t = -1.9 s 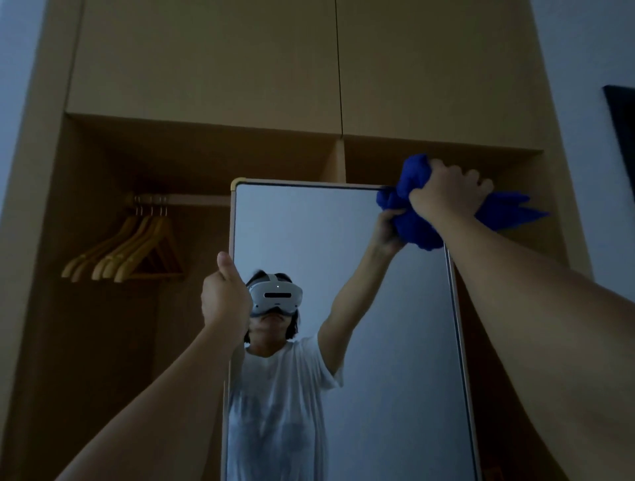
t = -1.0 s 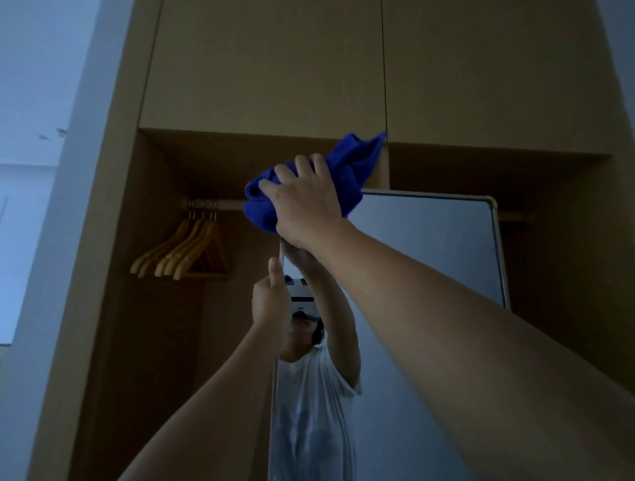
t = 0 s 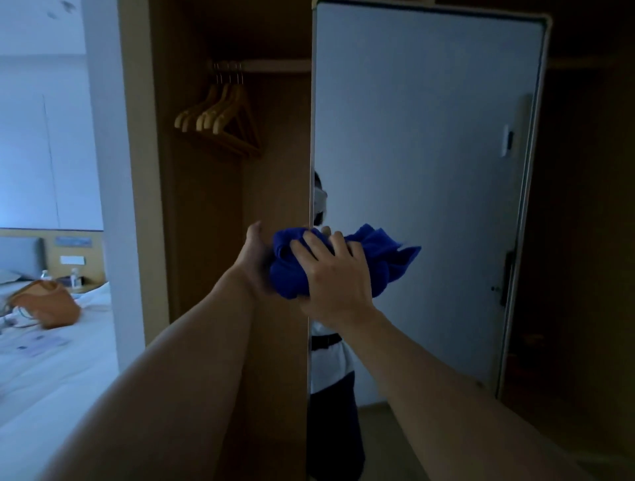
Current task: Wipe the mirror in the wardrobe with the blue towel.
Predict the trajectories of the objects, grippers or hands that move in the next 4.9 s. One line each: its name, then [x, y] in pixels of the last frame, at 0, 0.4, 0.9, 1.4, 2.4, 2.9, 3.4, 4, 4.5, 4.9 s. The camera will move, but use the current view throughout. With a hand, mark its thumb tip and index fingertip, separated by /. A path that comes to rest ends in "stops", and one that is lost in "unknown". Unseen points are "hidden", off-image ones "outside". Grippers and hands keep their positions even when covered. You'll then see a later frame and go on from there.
blue towel: [337, 260] [340, 319] [328, 417] [328, 480] outside [527, 406] [512, 398] [487, 380] [484, 376] [485, 383]
full-length framed mirror door: [417, 268] [410, 257] [406, 284] [408, 304] [402, 317] [401, 298] [401, 286] [394, 268] stops
left hand: [264, 221]/[307, 244] [303, 249]/[320, 292] [303, 282]/[310, 299] [301, 281]/[308, 300] [301, 330]/[308, 329] [298, 307]/[308, 316] [301, 311]/[307, 321] [314, 297]/[317, 302] [322, 293]/[311, 297] [324, 297]/[314, 300]
right hand: [296, 290]/[300, 246] [308, 367]/[305, 316] [317, 454]/[298, 407] outside/[295, 471] outside [514, 390]/[523, 361] [498, 382]/[489, 353] [480, 371]/[470, 338] [477, 367]/[472, 334] [477, 378]/[479, 337]

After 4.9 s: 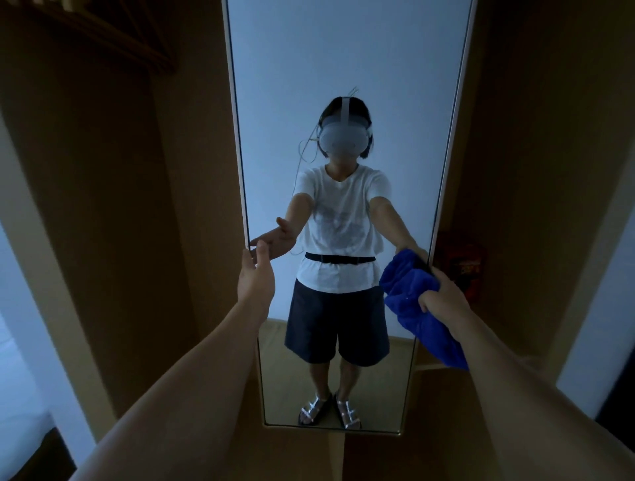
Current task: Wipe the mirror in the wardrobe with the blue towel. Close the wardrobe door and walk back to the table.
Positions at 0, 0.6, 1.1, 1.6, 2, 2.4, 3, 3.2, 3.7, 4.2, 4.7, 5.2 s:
blue towel: [427, 312] [431, 336] [430, 356] [413, 390] [402, 393] [393, 370] [379, 336] [374, 328] [371, 318] [367, 324] [294, 392] outside
full-length framed mirror door: [340, 198] [344, 218] [348, 234] [344, 256] [336, 260] [333, 244] [327, 211] [326, 205] [323, 200] [320, 203] [322, 219] [322, 219]
left hand: [258, 241]/[251, 245] [341, 294]/[339, 288] [376, 303]/[371, 292] [375, 295]/[374, 303] [329, 298]/[332, 307] [339, 298]/[334, 313] [328, 273]/[326, 284] [325, 267]/[326, 279] [323, 259]/[321, 271] [316, 275]/[323, 284] [269, 356]/[255, 368] outside
right hand: [419, 309]/[423, 270] [423, 328]/[424, 285] [423, 339]/[410, 303] [375, 335]/[380, 326] [323, 352]/[335, 310] [328, 352]/[324, 310] [318, 321]/[318, 293] [318, 313]/[318, 284] [315, 305]/[318, 274] [318, 315]/[320, 286] [264, 384]/[265, 359] outside

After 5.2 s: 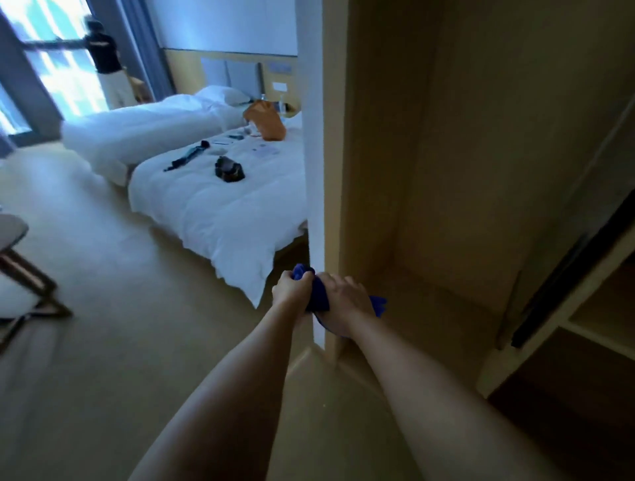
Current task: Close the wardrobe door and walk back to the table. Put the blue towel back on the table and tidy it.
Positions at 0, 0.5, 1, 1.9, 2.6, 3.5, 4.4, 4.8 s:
blue towel: [325, 297] [192, 278] [103, 260] [95, 191] [54, 166] [26, 154] outside outside
left hand: [307, 271]/[299, 276] [136, 271]/[137, 273] [38, 264]/[25, 267] [53, 190]/[42, 200] [20, 168]/[11, 178] [1, 158]/outside outside outside
right hand: [311, 304]/[313, 277] [183, 289]/[184, 263] [95, 268]/[91, 250] [93, 194]/[86, 187] [52, 168]/[45, 164] [24, 155]/[15, 154] outside outside

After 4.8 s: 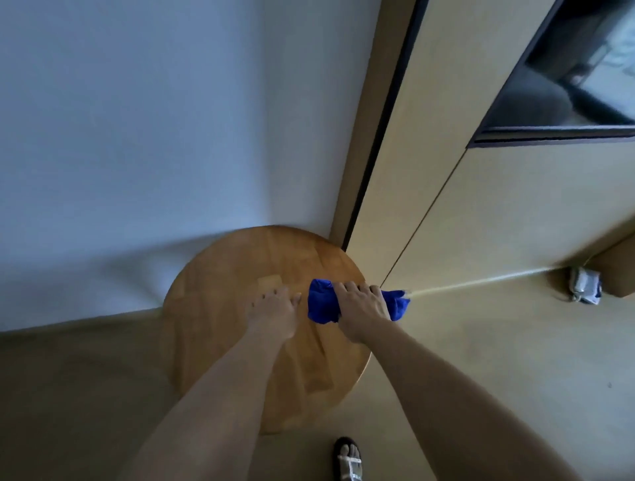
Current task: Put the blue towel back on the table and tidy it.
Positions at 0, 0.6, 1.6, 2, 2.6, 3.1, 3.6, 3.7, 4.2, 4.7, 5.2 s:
blue towel: [345, 303] [321, 278] [282, 306] [285, 308] [281, 310] [282, 310] [283, 307] [281, 306] [278, 318] [268, 320] [269, 327]
left hand: [297, 291]/[283, 288] [293, 289]/[300, 292] [271, 293]/[259, 307] [271, 296]/[263, 299] [264, 321]/[265, 323] [260, 321]/[256, 324] [265, 289]/[266, 296] [271, 282]/[267, 295] [243, 296]/[247, 305] [246, 313]/[238, 330] [208, 338]/[198, 333]
right hand: [340, 306]/[335, 284] [314, 279]/[311, 261] [288, 297]/[303, 298] [303, 298]/[308, 299] [292, 309]/[298, 304] [294, 298]/[295, 300] [287, 298]/[283, 291] [278, 302]/[269, 301] [286, 299]/[294, 301] [304, 316]/[311, 319] [314, 315]/[321, 315]

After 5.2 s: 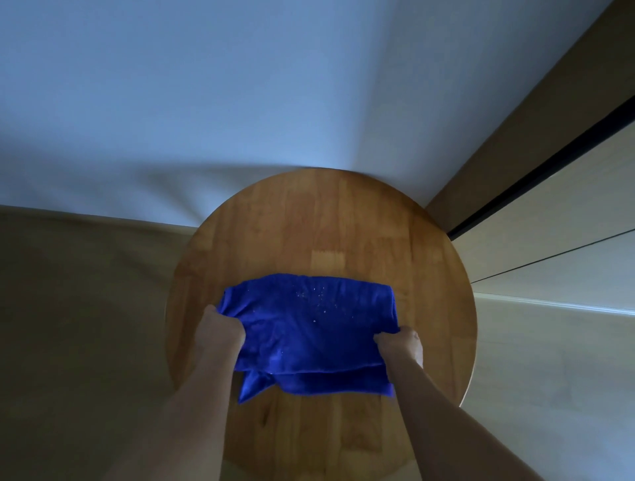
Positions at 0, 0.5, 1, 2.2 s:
blue towel: [312, 333] [311, 334] [272, 334] [304, 322]
left hand: [225, 327]/[217, 311] [299, 294]/[307, 299] [280, 283]/[277, 288] [273, 295]/[263, 276]
right hand: [380, 336]/[389, 334] [361, 308]/[364, 309] [299, 311]/[279, 307] [346, 291]/[344, 295]

